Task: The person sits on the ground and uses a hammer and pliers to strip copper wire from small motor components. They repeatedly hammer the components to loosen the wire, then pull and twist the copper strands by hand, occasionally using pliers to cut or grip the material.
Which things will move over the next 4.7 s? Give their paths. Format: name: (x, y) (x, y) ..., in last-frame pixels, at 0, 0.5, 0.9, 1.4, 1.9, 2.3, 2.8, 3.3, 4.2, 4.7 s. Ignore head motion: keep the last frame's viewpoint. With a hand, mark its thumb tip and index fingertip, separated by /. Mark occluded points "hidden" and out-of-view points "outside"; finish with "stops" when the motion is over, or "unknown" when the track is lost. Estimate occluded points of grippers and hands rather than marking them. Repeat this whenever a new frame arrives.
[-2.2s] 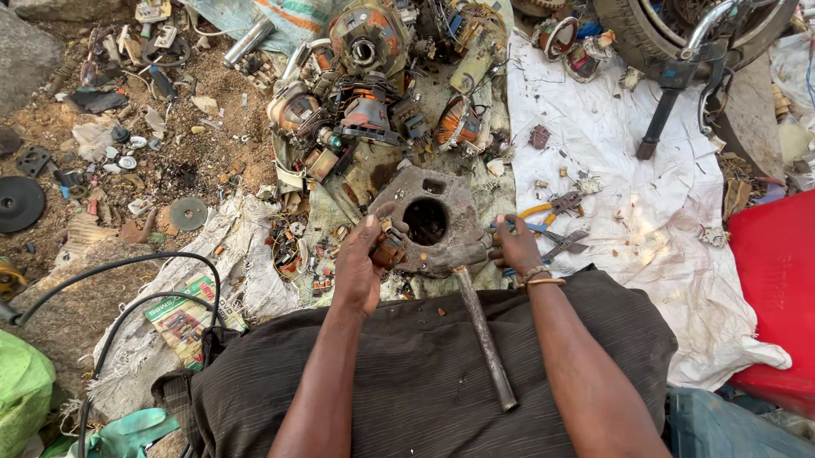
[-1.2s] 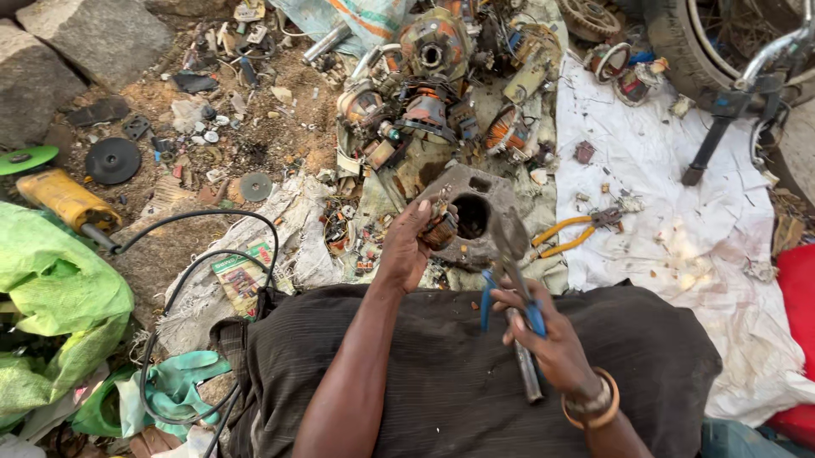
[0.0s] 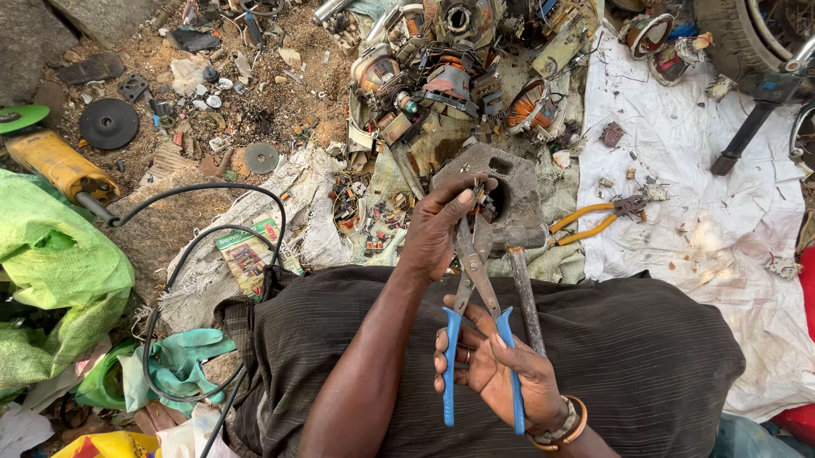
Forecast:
blue-handled metal snips: (479, 299) (483, 295) (500, 299) (516, 292) (575, 222) (563, 231) (563, 231) (563, 231) (563, 231) (557, 227)
small copper-wound motor component: (474, 206) (479, 209) (467, 215) (471, 216) (477, 211) (494, 240) (488, 254) (506, 250) (449, 201) (454, 194)
left hand: (469, 198)/(479, 179) (481, 205)/(491, 187) (454, 189)/(473, 183) (464, 187)/(485, 199) (479, 203)/(482, 193) (492, 215)/(489, 213) (484, 214)/(480, 219) (503, 246)/(510, 221) (445, 188)/(458, 192) (474, 207)/(461, 180)
right hand: (498, 339)/(446, 300) (487, 331)/(448, 298) (492, 335)/(471, 291) (495, 324)/(494, 283) (542, 237)/(586, 205) (475, 247)/(494, 219) (493, 271)/(483, 237) (523, 252)/(501, 234) (539, 226)/(563, 222) (546, 259)/(575, 228)

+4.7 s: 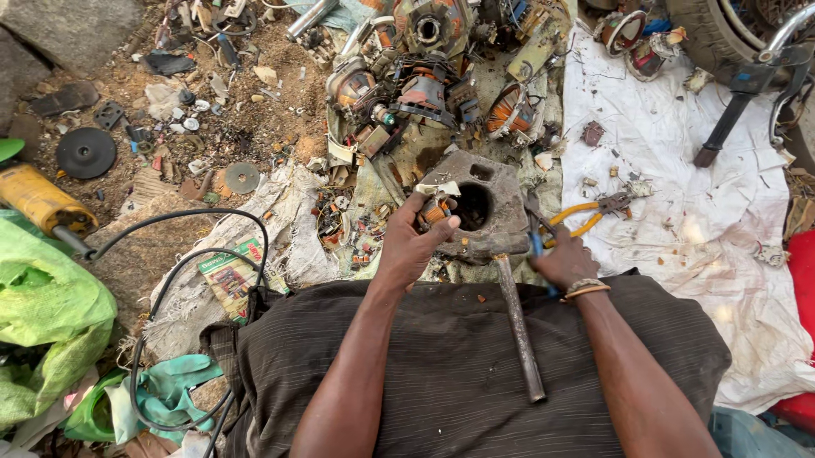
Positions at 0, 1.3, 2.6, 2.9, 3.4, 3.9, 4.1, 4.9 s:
blue-handled metal snips: (540, 235) (470, 286) (472, 300) (476, 301) (479, 305) (489, 311) (505, 303) (523, 307)
small copper-wound motor component: (436, 207) (446, 214) (447, 219) (449, 222) (452, 227) (451, 235) (445, 239) (444, 257)
left hand: (456, 220)/(442, 193) (437, 207)/(443, 213) (441, 212)/(444, 203) (445, 213)/(454, 207) (463, 244)/(455, 212) (448, 203)/(458, 220) (433, 204)/(455, 206) (436, 206)/(477, 218)
right hand: (535, 263)/(562, 229) (484, 331)/(505, 266) (482, 337)/(477, 287) (487, 342)/(470, 287) (500, 339)/(475, 284) (500, 355)/(506, 290) (507, 351)/(523, 284) (515, 361)/(539, 281)

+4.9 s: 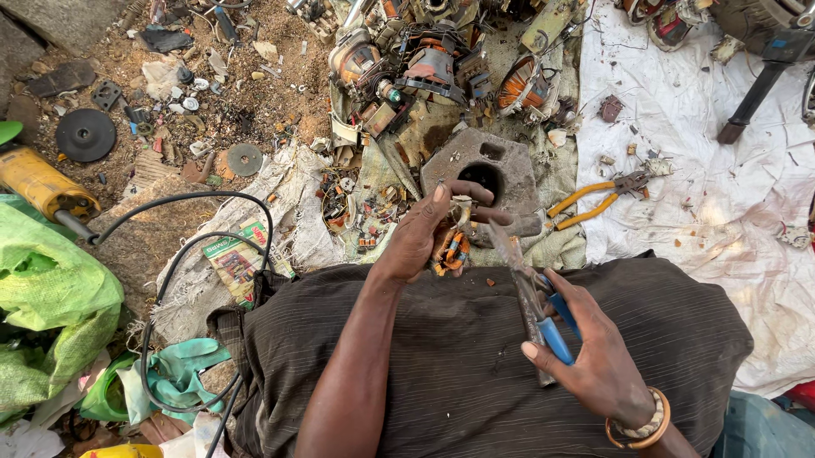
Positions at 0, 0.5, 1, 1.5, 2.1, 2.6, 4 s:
blue-handled metal snips: (532, 290) (551, 292) (543, 283) (532, 275) (533, 273) (519, 293) (531, 287)
small copper-wound motor component: (453, 242) (466, 243) (473, 239) (476, 236) (479, 235) (466, 245) (460, 253)
left hand: (445, 189)/(487, 202) (467, 213)/(494, 211) (473, 214)/(483, 211) (473, 213)/(488, 204) (474, 215)/(490, 204) (457, 205)/(498, 210) (459, 203)/(497, 215)
right hand: (524, 348)/(551, 268) (558, 350)/(583, 265) (568, 346)/(588, 264) (559, 345)/(578, 262) (559, 329)/(560, 269) (524, 352)/(514, 313) (533, 347)/(538, 274)

